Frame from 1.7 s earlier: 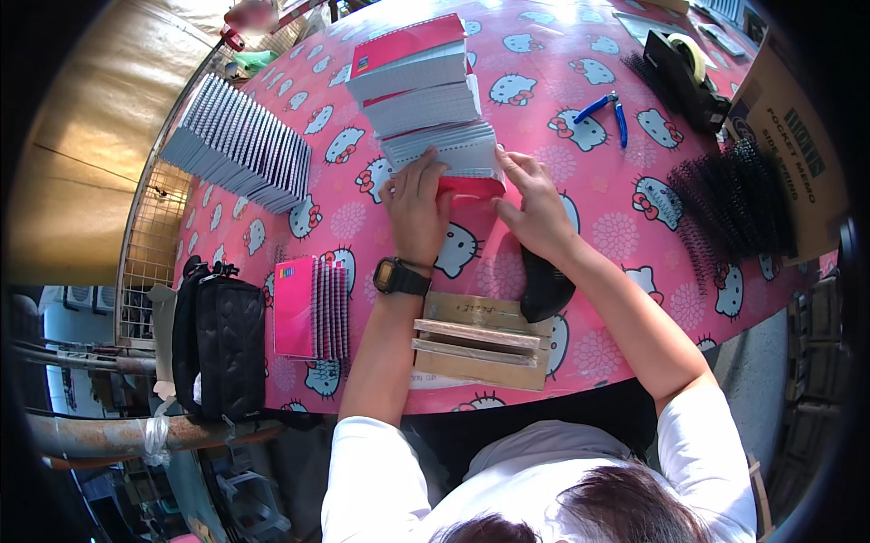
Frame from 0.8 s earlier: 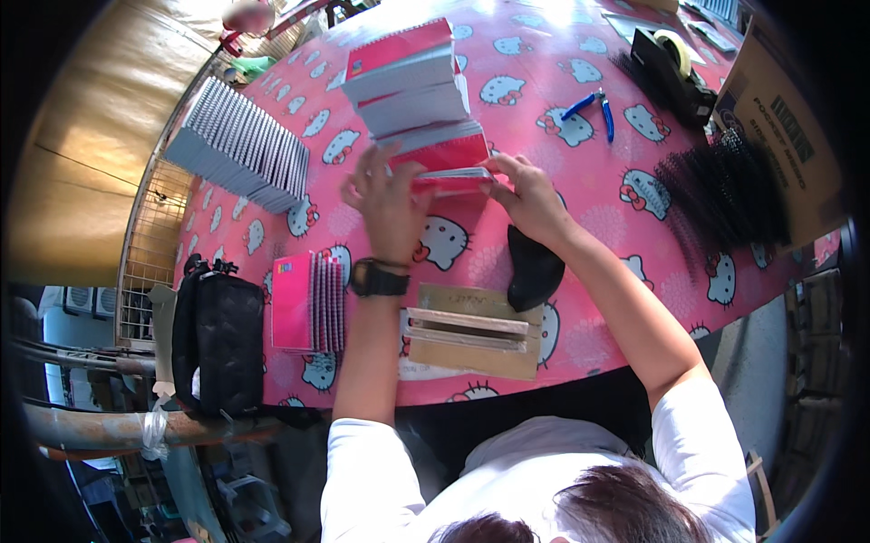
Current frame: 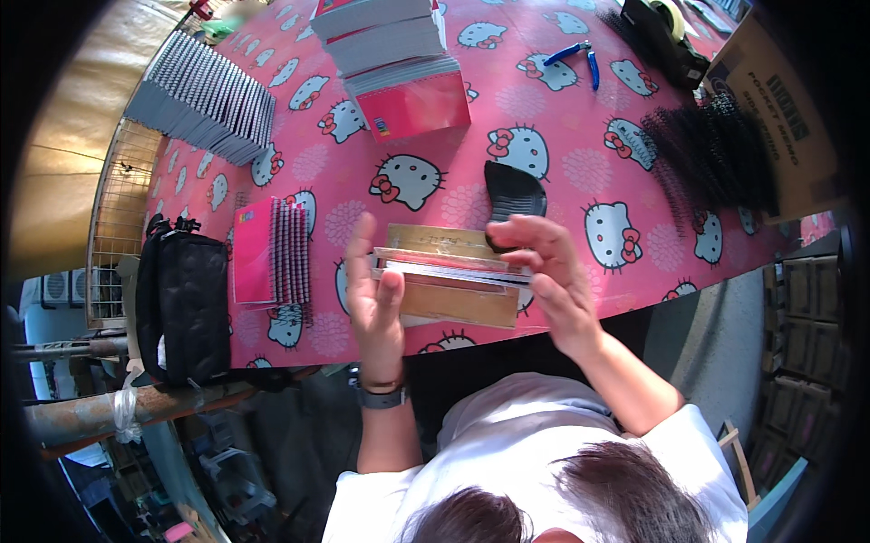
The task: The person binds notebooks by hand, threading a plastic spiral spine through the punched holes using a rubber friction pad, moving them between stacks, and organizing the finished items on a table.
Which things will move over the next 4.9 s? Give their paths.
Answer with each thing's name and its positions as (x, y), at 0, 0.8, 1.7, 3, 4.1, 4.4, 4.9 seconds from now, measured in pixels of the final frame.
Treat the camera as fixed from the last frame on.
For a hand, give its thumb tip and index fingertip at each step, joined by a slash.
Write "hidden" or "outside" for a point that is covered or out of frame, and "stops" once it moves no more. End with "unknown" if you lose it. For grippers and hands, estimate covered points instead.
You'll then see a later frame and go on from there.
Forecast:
black rubber friction pad: (515, 198) (515, 198) (515, 198) (515, 198) (536, 211) (547, 220) (548, 283)
black plastic spiral coil: hidden (633, 161) (569, 265) (571, 286) (561, 297) (566, 293) (548, 303)
left hand: (392, 278)/(365, 222) (423, 276)/(397, 226) (511, 278)/(509, 270) (524, 291)/(518, 272) (519, 293)/(518, 275) (520, 290)/(518, 276) (501, 292)/(490, 249)
right hand: (528, 280)/(512, 222) (636, 155)/(625, 136) (565, 274)/(560, 257) (562, 260)/(544, 217) (553, 248)/(529, 195) (584, 260)/(543, 208) (588, 328)/(536, 262)

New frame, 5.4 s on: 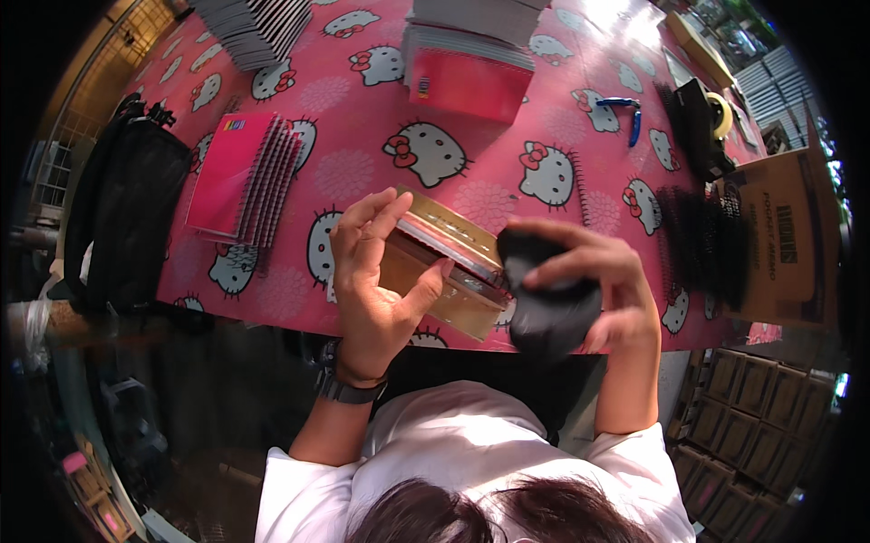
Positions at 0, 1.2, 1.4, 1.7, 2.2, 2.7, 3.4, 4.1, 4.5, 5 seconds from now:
black rubber friction pad: (549, 296) (505, 194) (510, 185) (510, 185) (510, 185) (510, 185) (510, 185) (519, 192) (525, 200) (525, 200)
slotted wooden binding jig: (438, 265) (454, 267) (447, 262) (428, 256) (428, 256) (428, 256) (361, 229) (448, 267) stops
pink pocket notebook: (446, 250) (457, 249) (468, 248) (496, 260) (515, 267) (505, 256) (222, 174) stops
black plastic spiral coil: (523, 296) (498, 264) (492, 254) (523, 265) (530, 275) (519, 252) (197, 168) stops
left hand: (438, 264)/(400, 190) (442, 248)/(407, 190) (448, 246)/(440, 204) (483, 256)/(482, 233) (499, 273)/(505, 253) (516, 260)/(502, 228) (207, 198)/(166, 191) (448, 108)/(463, 59) (446, 102)/(467, 53) (443, 100)/(458, 54)
right hand: (575, 320)/(536, 249) (499, 225)/(519, 171) (482, 291)/(491, 221) (513, 266)/(518, 223) (505, 275)/(529, 244) (516, 275)/(534, 228) (437, 247)/(444, 165) (543, 200)/(539, 178) (497, 119)/(527, 81) (486, 137)/(529, 84)

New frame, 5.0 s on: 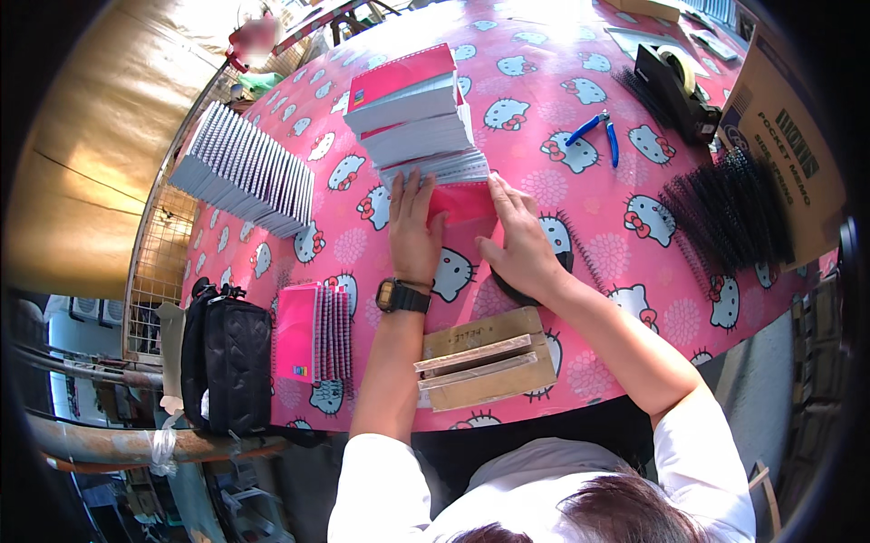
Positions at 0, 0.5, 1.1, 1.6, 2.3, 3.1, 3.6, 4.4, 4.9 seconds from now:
pink pocket notebook: (453, 202) (451, 208) (450, 204) (451, 205) (451, 205) (452, 205) (460, 269) (502, 351) (469, 356)
right hand: (482, 236)/(494, 172) (473, 245)/(491, 181) (476, 245)/(491, 178) (482, 243)/(489, 180) (481, 239)/(490, 173) (485, 223)/(489, 183) (514, 274)/(504, 251) (557, 344)/(555, 319) (560, 257)/(553, 249)

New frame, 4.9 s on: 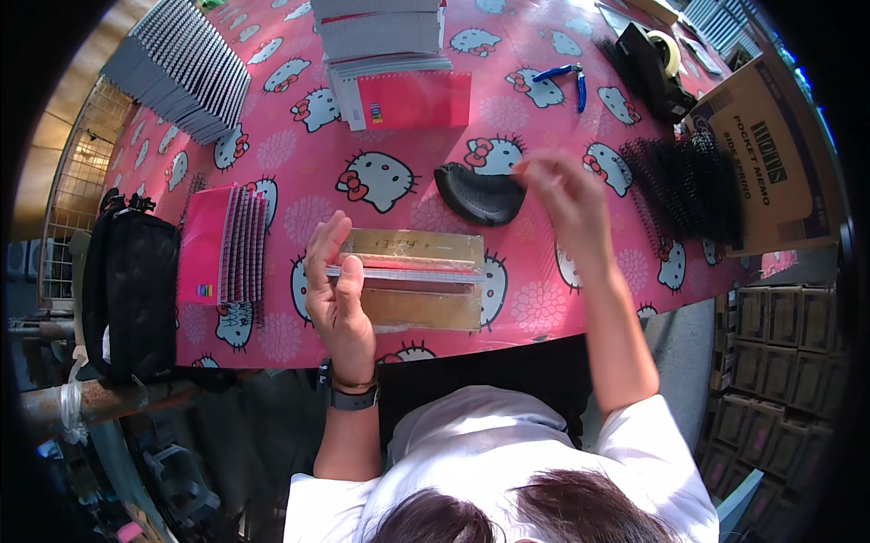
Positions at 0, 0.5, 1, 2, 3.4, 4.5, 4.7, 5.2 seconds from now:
black rubber friction pad: (480, 194) (480, 194) (480, 194) (479, 204) (496, 250) (494, 185) (471, 191) (471, 191)
slotted wooden binding jig: (412, 280) (412, 280) (424, 278) (424, 275) (424, 285) (439, 279) (413, 282) (413, 282)
pink pocket notebook: (408, 274) (424, 275) (429, 273) (431, 273) (419, 273) (434, 258) (428, 253) (449, 268)
black plastic spiral coil: (544, 190) (573, 244) (562, 277) (550, 312) (518, 307) (474, 276) (464, 259) (480, 274)
left hand: (346, 258)/(343, 221) (463, 294)/(455, 252) (479, 288)/(486, 278) (516, 319)/(507, 290) (433, 295)/(418, 251) (401, 268)/(367, 226) (424, 260)/(405, 211) (427, 271)/(425, 236)
right hand: (526, 178)/(516, 170) (559, 244)/(545, 215) (534, 293)/(525, 271) (511, 189)/(516, 163) (499, 296)/(485, 229) (485, 234)/(491, 180) (475, 286)/(461, 248) (457, 289)/(446, 243)

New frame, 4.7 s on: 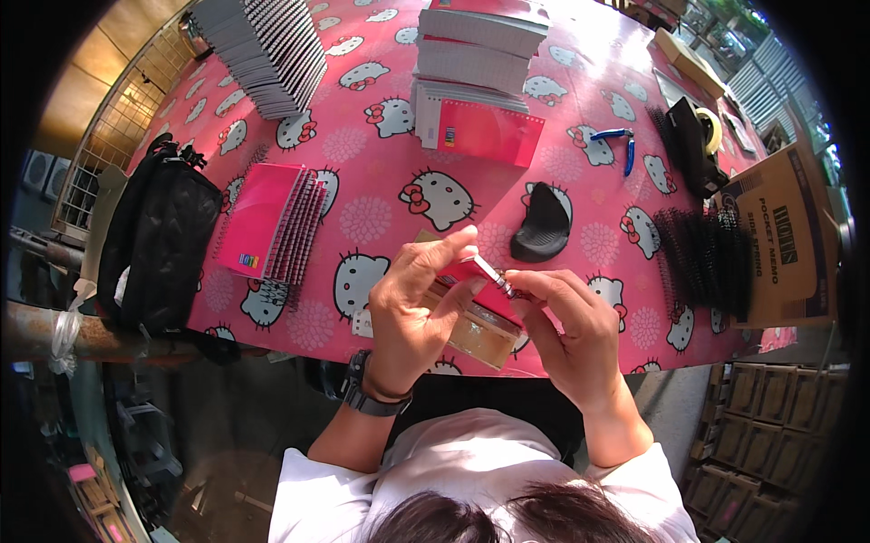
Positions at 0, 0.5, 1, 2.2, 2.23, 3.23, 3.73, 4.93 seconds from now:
pink pocket notebook: (478, 277) (495, 295) (521, 308) (529, 306) (526, 306) (260, 215) stops
pink pocket notebook: (489, 133) (489, 133) (489, 133) (489, 133) (489, 133) (489, 133) (493, 135) (519, 318)
black plastic spiral coil: (511, 288) (523, 304) (541, 317) (548, 313) (545, 310) (306, 221) (239, 199) (239, 199)
left hand: (476, 282)/(471, 235) (480, 292)/(486, 260) (514, 305)/(525, 282) (516, 304)/(517, 292) (516, 306)/(516, 293) (291, 174)/(297, 157) (457, 140)/(467, 99) (468, 294)/(491, 282)
right hand: (518, 313)/(514, 278) (502, 313)/(504, 270) (507, 344)/(524, 278) (519, 312)/(535, 287) (516, 313)/(534, 288) (558, 248)/(570, 208) (507, 203)/(523, 191) (525, 342)/(529, 307)

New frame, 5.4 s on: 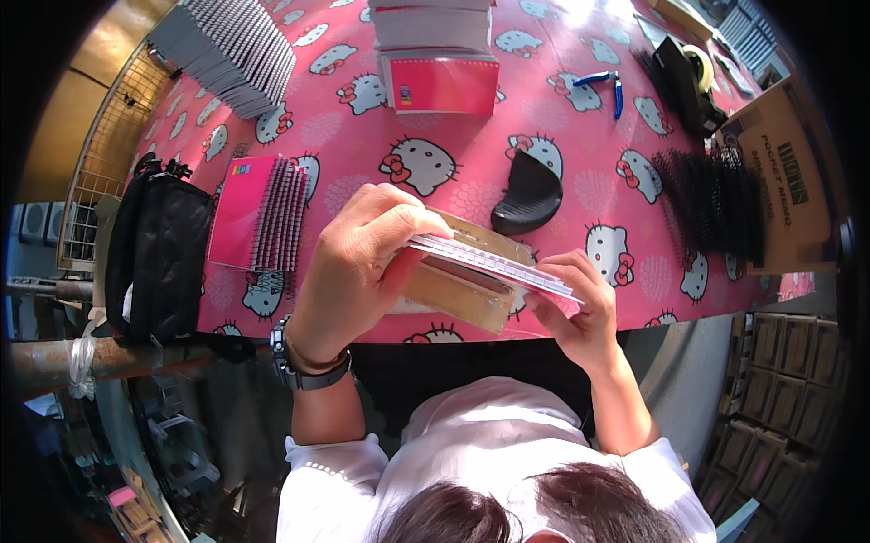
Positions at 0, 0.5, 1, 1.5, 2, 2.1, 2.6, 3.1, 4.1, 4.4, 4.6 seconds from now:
black rubber friction pad: (529, 194) (529, 194) (529, 194) (529, 194) (529, 194) (529, 194) (523, 198) (539, 200) (544, 240) (527, 249) (518, 199)
slotted wooden binding jig: (459, 274) (459, 274) (459, 274) (454, 264) (449, 264) (449, 264) (446, 263) (447, 262) (455, 268) (454, 265) (461, 265)
pink pocket notebook: (489, 266) (466, 257) (470, 265) (463, 257) (460, 259) (460, 259) (459, 255) (460, 254) (453, 257) stops
black plastic spiral coil: hidden hidden (658, 197) (582, 288) (572, 295) (569, 301) (574, 306) (579, 308) (561, 298) (537, 294) (516, 278)
left hand: (417, 251)/(438, 230) (416, 267)/(388, 207) (393, 239)/(389, 202) (508, 286)/(518, 264) (523, 297)/(539, 270) (522, 299)/(537, 276) (533, 301)/(540, 270) (531, 304)/(535, 287) (470, 276)/(465, 217) (429, 261)/(394, 202) (431, 260)/(399, 213)
right hand: (527, 308)/(531, 270) (497, 286)/(512, 229) (645, 203)/(653, 196) (564, 291)/(557, 271) (558, 298)/(550, 255) (560, 301)/(545, 258) (523, 236)/(520, 178) (531, 243)/(541, 179) (551, 282)/(539, 223) (551, 297)/(523, 228) (526, 239)/(527, 188)

